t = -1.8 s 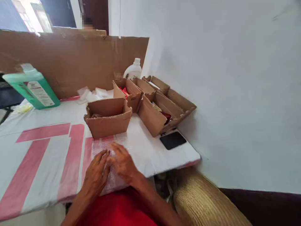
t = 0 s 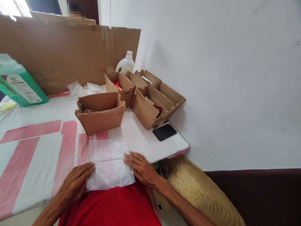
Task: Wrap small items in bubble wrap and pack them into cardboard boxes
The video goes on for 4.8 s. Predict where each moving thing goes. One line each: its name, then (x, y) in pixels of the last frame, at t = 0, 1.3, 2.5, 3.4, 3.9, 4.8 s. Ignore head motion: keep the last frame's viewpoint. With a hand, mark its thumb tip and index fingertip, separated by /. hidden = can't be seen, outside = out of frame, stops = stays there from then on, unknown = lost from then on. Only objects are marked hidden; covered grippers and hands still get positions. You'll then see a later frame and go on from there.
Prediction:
clear bubble wrap sheet: (109, 164) (102, 148) (107, 159) (109, 162) (107, 155) (104, 150)
left hand: (84, 178)/(95, 169) (99, 164)/(101, 155) (106, 174)/(111, 167) (98, 173)/(104, 170) (101, 164)/(101, 157) (99, 147)/(96, 141)
right hand: (132, 171)/(124, 162) (106, 160)/(108, 148) (122, 168)/(118, 164) (124, 170)/(120, 170) (119, 161)/(119, 165) (112, 145)/(113, 140)

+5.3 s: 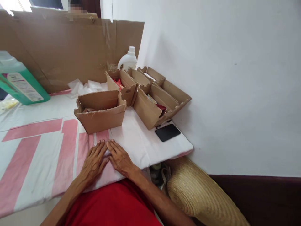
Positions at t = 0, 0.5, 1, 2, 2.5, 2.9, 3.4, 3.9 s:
clear bubble wrap sheet: (107, 153) (108, 123) (99, 105) outside stops
cardboard box with red and brown packets: (101, 114) (101, 114) (101, 114) (101, 112) (96, 123) (75, 126) outside outside
left hand: (106, 158)/(107, 144) (94, 125)/(104, 113) (93, 100)/(96, 98) (78, 114)/(88, 111) unknown
right hand: (109, 157)/(106, 143) (115, 123)/(107, 120) (104, 101)/(104, 102) (128, 109)/(121, 108) (120, 122)/(120, 114) (95, 118)/(98, 109) (10, 99)/(17, 101) outside/(6, 105)

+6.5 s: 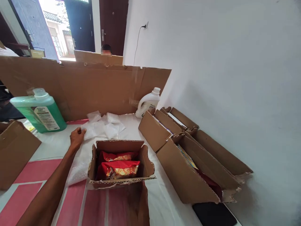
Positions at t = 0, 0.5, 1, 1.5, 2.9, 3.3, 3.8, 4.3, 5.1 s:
clear bubble wrap sheet: (89, 131) outside hidden outside outside outside outside outside outside
left hand: (84, 127)/(83, 131) outside/(11, 225) unknown

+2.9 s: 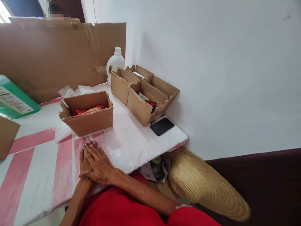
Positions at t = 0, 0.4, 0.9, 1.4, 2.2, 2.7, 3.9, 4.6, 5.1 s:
clear bubble wrap sheet: (106, 160) (104, 161) (101, 160) (105, 169) (103, 156) (103, 156) (102, 152) (115, 161) (112, 159)
left hand: (102, 158)/(100, 145) (101, 156)/(89, 144) (98, 188)/(95, 166) (80, 196)/(85, 178) (83, 171)/(81, 177) (83, 168)/(78, 167) (90, 167)/(97, 161) (101, 174)/(112, 169) (105, 169)/(107, 169)
right hand: (79, 173)/(84, 148) (105, 147)/(108, 133) (118, 177)/(115, 151) (130, 169)/(123, 160) (126, 152)/(126, 156) (129, 152)/(126, 154) (113, 159)/(113, 141) (128, 170)/(119, 165) (124, 163)/(123, 168)

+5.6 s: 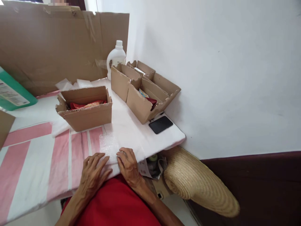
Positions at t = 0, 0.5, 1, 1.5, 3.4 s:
cardboard box with red snack bags: (86, 110) (86, 110) (86, 110) (86, 110) (109, 102)
clear bubble wrap sheet: (110, 149) (108, 148) (111, 140) (110, 141) (116, 97)
left hand: (107, 165)/(108, 157) (100, 153)/(102, 146) (108, 152)/(111, 141) (101, 144)/(111, 139) (83, 117)/(82, 112)
right hand: (119, 158)/(116, 155) (117, 149)/(115, 146) (115, 140)/(114, 131) (118, 141)/(116, 144) (128, 108)/(130, 102)

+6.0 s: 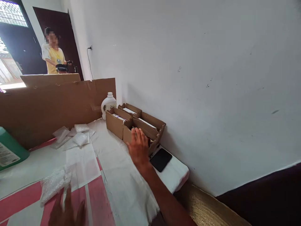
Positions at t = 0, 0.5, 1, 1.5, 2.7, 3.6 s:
cardboard box with blue and maroon packets: (139, 136) (137, 141) (97, 166) (94, 163) stops
clear bubble wrap sheet: (56, 183) (56, 183) (56, 183) (44, 171) outside outside
right hand: (128, 143)/(129, 133) (138, 148)/(132, 146) (112, 172)/(106, 177) (132, 160)/(129, 153) outside/(91, 204) outside/(113, 224)

